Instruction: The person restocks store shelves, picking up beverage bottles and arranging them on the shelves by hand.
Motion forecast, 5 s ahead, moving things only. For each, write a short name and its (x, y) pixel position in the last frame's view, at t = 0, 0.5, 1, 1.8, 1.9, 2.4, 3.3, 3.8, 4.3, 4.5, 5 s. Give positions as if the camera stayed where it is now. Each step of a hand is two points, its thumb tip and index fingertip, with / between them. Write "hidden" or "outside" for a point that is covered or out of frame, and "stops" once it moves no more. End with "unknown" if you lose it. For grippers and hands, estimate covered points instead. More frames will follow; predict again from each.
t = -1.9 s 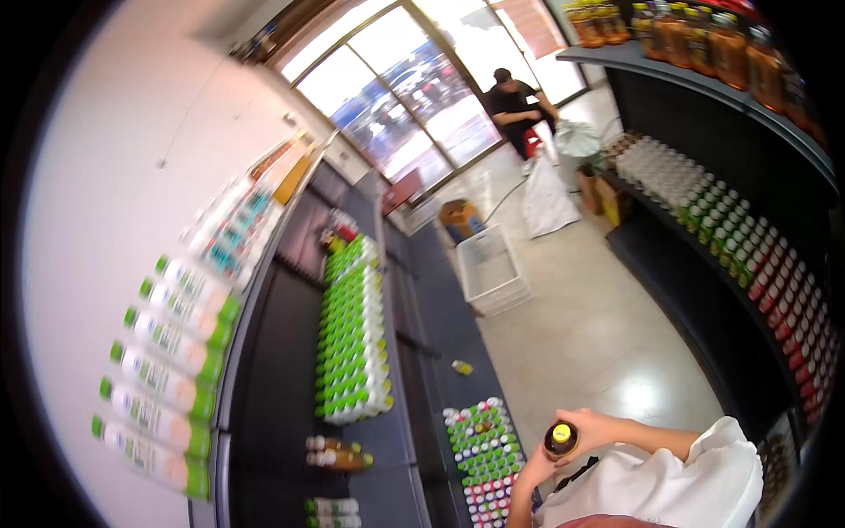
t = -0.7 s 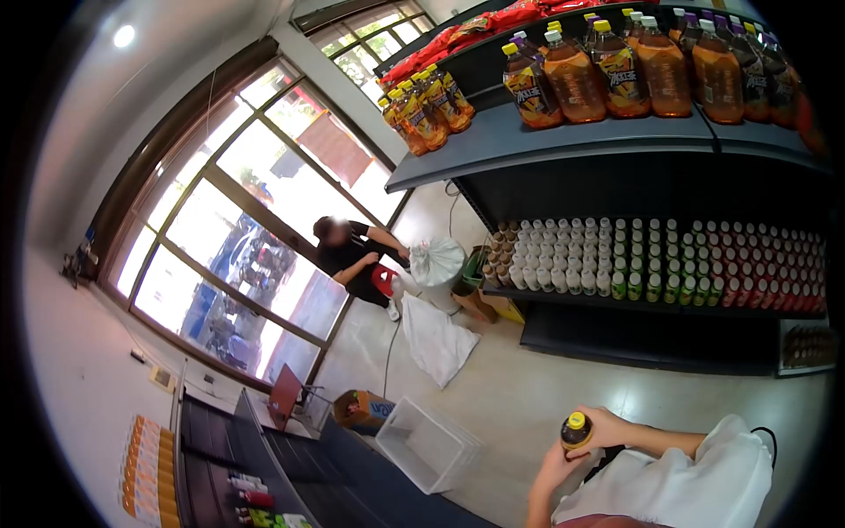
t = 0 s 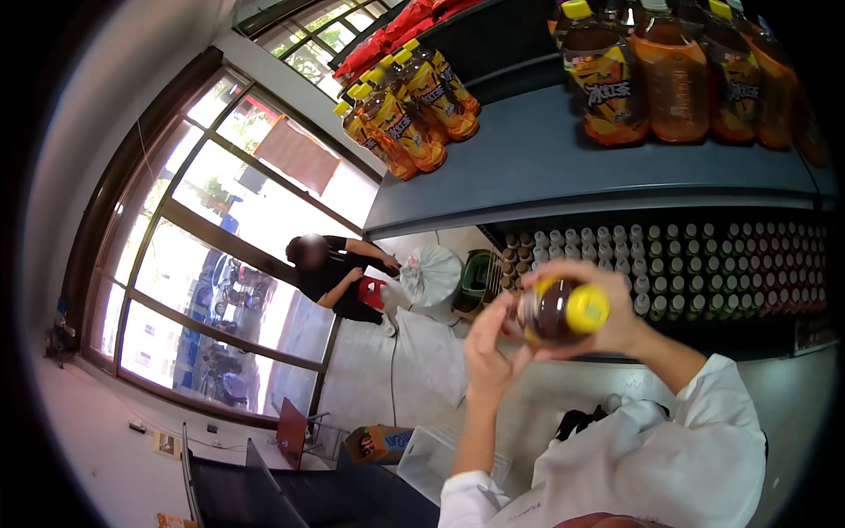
small yellow-capped iced tea bottle: (552, 312) (432, 115) (430, 104) (433, 118) stops
left hand: (536, 331)/(504, 304) (452, 150)/(419, 136) (441, 155)/(432, 148) (541, 400)/(545, 381) (559, 404)/(562, 390) (652, 449)/(649, 442) unknown
right hand: (540, 357)/(540, 269) (405, 136)/(413, 86) (411, 116)/(407, 66) (669, 453)/(686, 441) (611, 514)/(621, 516) outside unknown

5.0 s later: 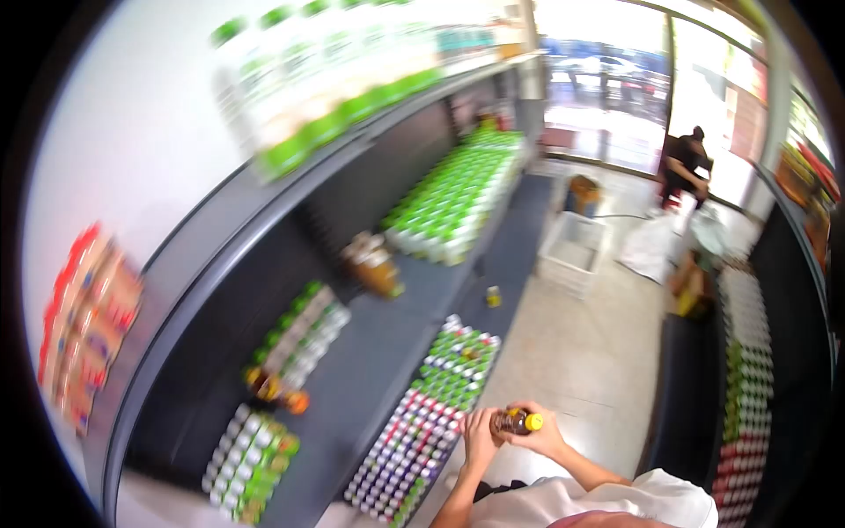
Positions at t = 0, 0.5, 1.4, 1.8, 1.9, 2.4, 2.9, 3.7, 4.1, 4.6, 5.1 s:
small yellow-capped iced tea bottle: (514, 421) (679, 454) (723, 314) (717, 259) (718, 243) (764, 192) (802, 178) (813, 198) stops
left hand: (506, 427)/(500, 409) (666, 459)/(680, 440) (716, 321)/(719, 307) (705, 267)/(709, 253) (708, 253)/(711, 237) (760, 198)/(766, 184) (795, 186)/(799, 169) (804, 214)/(811, 213) (804, 215)/(812, 216) (805, 200)/(809, 202) (673, 282)/(673, 280)
right hand: (504, 433)/(513, 405) (685, 450)/(696, 444) (727, 307)/(733, 304) (720, 251)/(725, 246) (720, 236)/(727, 228) (757, 192)/(771, 184) (792, 164)/(800, 161) (811, 182)/(821, 186) (811, 188)/(821, 183) (770, 195)/(774, 190) (609, 386)/(601, 395)

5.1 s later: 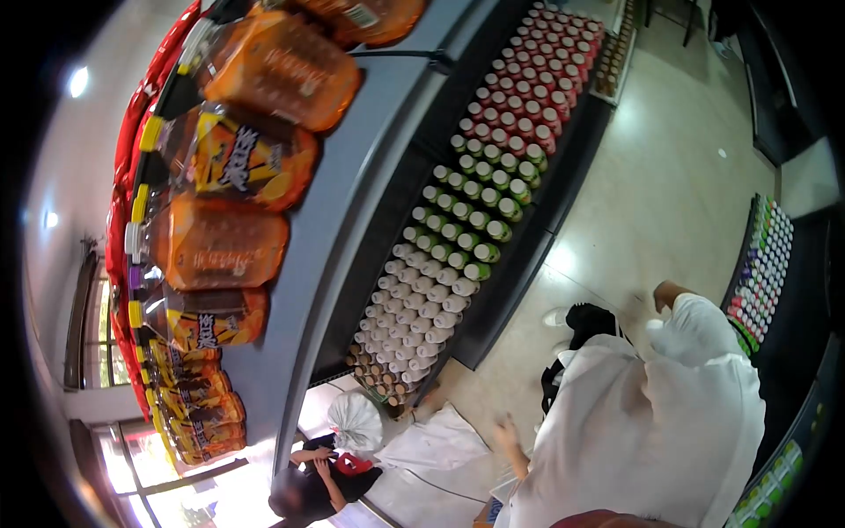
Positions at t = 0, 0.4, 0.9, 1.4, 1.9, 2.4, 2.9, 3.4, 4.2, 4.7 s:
left hand: (516, 412)/(508, 413) (551, 423)/(554, 424) (591, 355)/(589, 350) (645, 338)/(635, 345) (741, 237)/(736, 233) (690, 180)/(683, 184) (754, 159)/(747, 161) unknown
right hand: (664, 309)/(668, 302) (589, 311)/(590, 302) (638, 315)/(638, 306) (753, 344)/(751, 346) (742, 352)/(737, 354) (776, 277)/(772, 279) (806, 238)/(806, 241) unknown

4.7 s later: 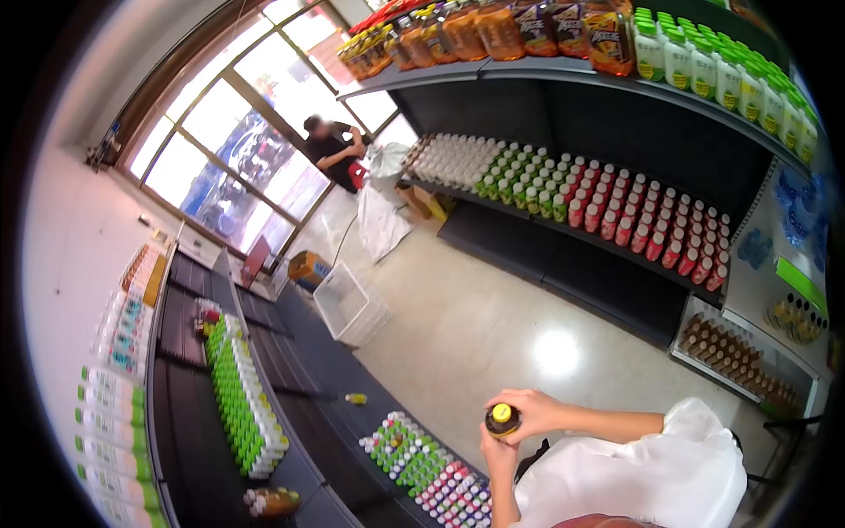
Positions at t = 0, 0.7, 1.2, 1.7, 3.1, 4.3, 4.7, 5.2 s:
small yellow-capped iced tea bottle: (502, 421) (462, 298) (430, 239) (389, 167) (391, 40) stops
left hand: (519, 423)/(495, 414) (471, 309)/(458, 296) (428, 250)/(421, 236) (389, 178)/(382, 167) (386, 54)/(387, 53) (389, 63)/(392, 61) stops
right hand: (504, 436)/(489, 407) (443, 295)/(447, 273) (415, 232)/(417, 216) (379, 161)/(378, 143) (381, 48)/(392, 36) (391, 56)/(400, 50) stops

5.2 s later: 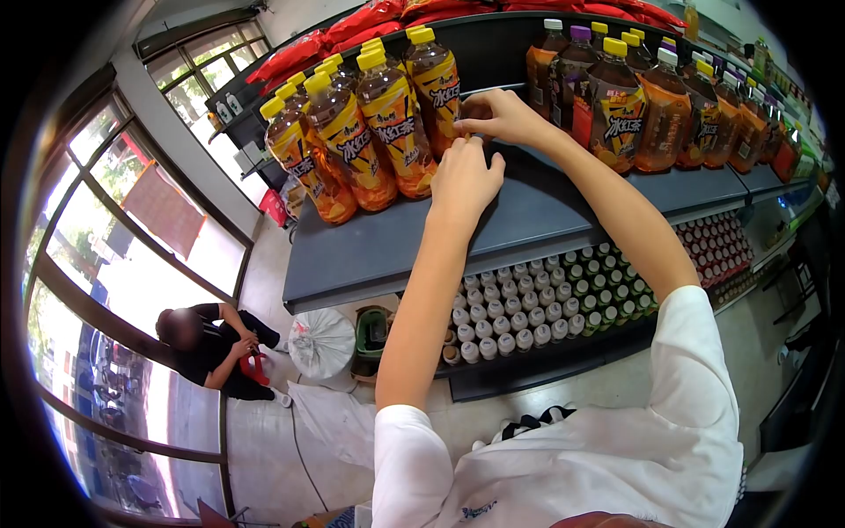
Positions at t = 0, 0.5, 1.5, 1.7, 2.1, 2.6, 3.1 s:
large yellow-capped iced tea bottle: (615, 111) (615, 111) (615, 111) (615, 111) (615, 127) stops
left hand: (497, 153)/(480, 138) (500, 155)/(481, 139) (496, 144)/(487, 136) (508, 142)/(506, 134) (535, 151)/(535, 143) (537, 152)/(536, 145) (611, 159)/(595, 107)
right hand: (456, 123)/(463, 118) (456, 123)/(463, 115) (568, 24)/(583, 18) (587, 46)/(604, 37) (597, 63)/(620, 36) (598, 68)/(622, 42) (599, 70)/(625, 44)

